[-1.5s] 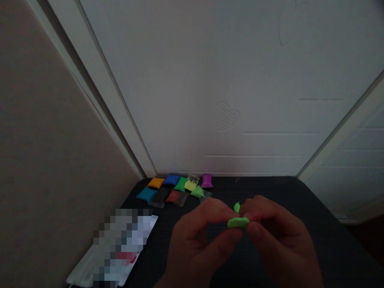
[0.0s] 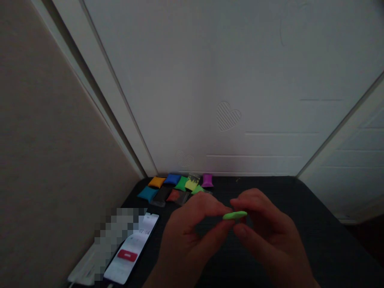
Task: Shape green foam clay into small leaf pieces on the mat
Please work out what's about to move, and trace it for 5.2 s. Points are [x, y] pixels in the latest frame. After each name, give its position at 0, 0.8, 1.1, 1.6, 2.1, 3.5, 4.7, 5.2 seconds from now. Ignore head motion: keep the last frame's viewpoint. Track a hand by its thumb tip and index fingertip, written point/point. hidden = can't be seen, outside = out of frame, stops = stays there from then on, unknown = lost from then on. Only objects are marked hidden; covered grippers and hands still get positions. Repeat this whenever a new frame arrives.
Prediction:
green foam clay leaf piece: [235, 215] [255, 242] [253, 244] [248, 231] [243, 220] [234, 210] [230, 207] [232, 210]
left hand: [229, 227]/[234, 218] [244, 248]/[259, 236] [252, 253]/[262, 238] [245, 242]/[254, 229] [236, 231]/[240, 220] [231, 217]/[236, 207] [228, 214]/[232, 206] [228, 217]/[234, 197]
right hand: [236, 230]/[235, 209] [252, 260]/[252, 244] [267, 264]/[261, 245] [266, 233]/[264, 229] [257, 214]/[254, 217] [249, 210]/[246, 204] [240, 211]/[241, 206] [244, 213]/[242, 208]

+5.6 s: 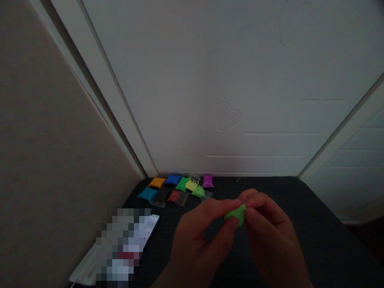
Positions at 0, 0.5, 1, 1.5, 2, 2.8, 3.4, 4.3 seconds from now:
green foam clay leaf piece: [236, 214] [233, 223] [234, 234] [230, 220] [233, 216] [241, 228] [236, 222] [239, 226]
left hand: [234, 222]/[242, 205] [233, 225]/[232, 198] [233, 232]/[235, 206] [230, 223]/[229, 200] [228, 227]/[234, 210] [229, 241]/[239, 236] [231, 230]/[234, 212] [228, 236]/[233, 222]
right hand: [248, 214]/[249, 212] [254, 224]/[247, 204] [249, 239]/[243, 222] [244, 229]/[243, 218] [244, 225]/[241, 214] [253, 243]/[256, 234] [246, 227]/[243, 221] [243, 236]/[244, 217]

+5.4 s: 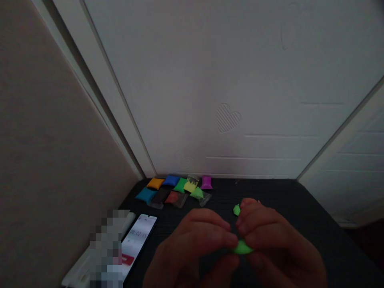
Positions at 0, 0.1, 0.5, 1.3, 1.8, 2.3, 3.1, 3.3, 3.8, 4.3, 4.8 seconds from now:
green foam clay leaf piece: [242, 248] [243, 251] [243, 253] [242, 247] [237, 245] [236, 245] [245, 217] [238, 224] [235, 219] [231, 215] [230, 213]
left hand: [234, 266]/[226, 241] [233, 264]/[224, 240] [235, 264]/[234, 247] [236, 258]/[231, 241] [235, 261]/[228, 238] [236, 249]/[240, 237] [231, 241]/[196, 192] [228, 234]/[198, 193] [224, 229]/[194, 193] [225, 221]/[202, 186] [226, 219]/[209, 190]
right hand: [249, 255]/[248, 248] [249, 259]/[247, 250] [250, 261]/[247, 255] [245, 254]/[239, 239] [241, 247]/[236, 240] [244, 244]/[236, 240] [248, 224]/[248, 220] [242, 232]/[243, 226] [237, 226]/[239, 217] [235, 225]/[238, 218] [233, 223]/[235, 215]

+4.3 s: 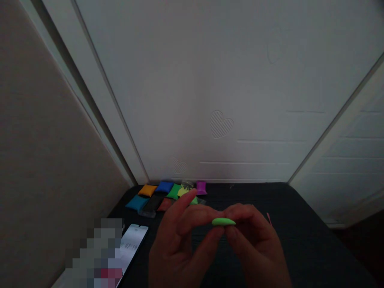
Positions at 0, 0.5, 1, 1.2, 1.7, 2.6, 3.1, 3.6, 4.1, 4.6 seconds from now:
green foam clay leaf piece: [223, 222] [222, 220] [222, 218] [221, 218] [221, 218] [217, 226] [215, 211] [209, 228] stops
left hand: [217, 229]/[195, 194] [218, 226]/[201, 198] [218, 223]/[202, 196] [217, 223]/[200, 195] [218, 222]/[200, 193] [217, 227]/[200, 197] [210, 209]/[200, 190] [207, 227]/[204, 216] [210, 230]/[210, 222] [210, 229]/[210, 225]
right hand: [227, 231]/[230, 224] [226, 230]/[227, 222] [226, 230]/[227, 220] [227, 227]/[226, 220] [228, 227]/[228, 219] [225, 232]/[222, 226] [238, 218]/[232, 202] [219, 227]/[214, 223] [215, 230]/[214, 230] [215, 232]/[214, 231]

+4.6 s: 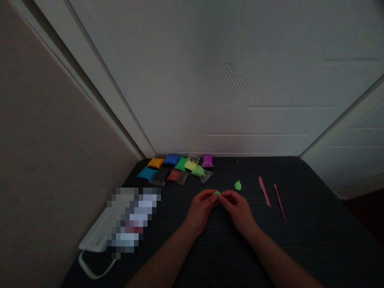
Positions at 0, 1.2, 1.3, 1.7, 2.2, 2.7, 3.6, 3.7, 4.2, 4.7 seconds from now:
green foam clay leaf piece: [217, 194] [217, 198] [217, 197] [217, 196] [217, 197] [216, 195] [218, 200] [218, 201] stops

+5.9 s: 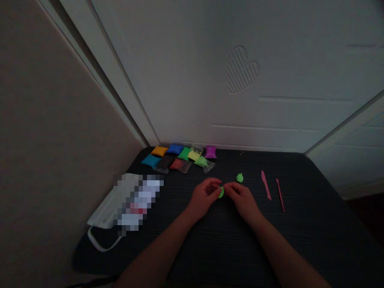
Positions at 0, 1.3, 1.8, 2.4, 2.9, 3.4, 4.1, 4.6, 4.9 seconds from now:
right hand: [226, 186]/[222, 188] [225, 192]/[220, 188] [222, 199]/[219, 189] stops

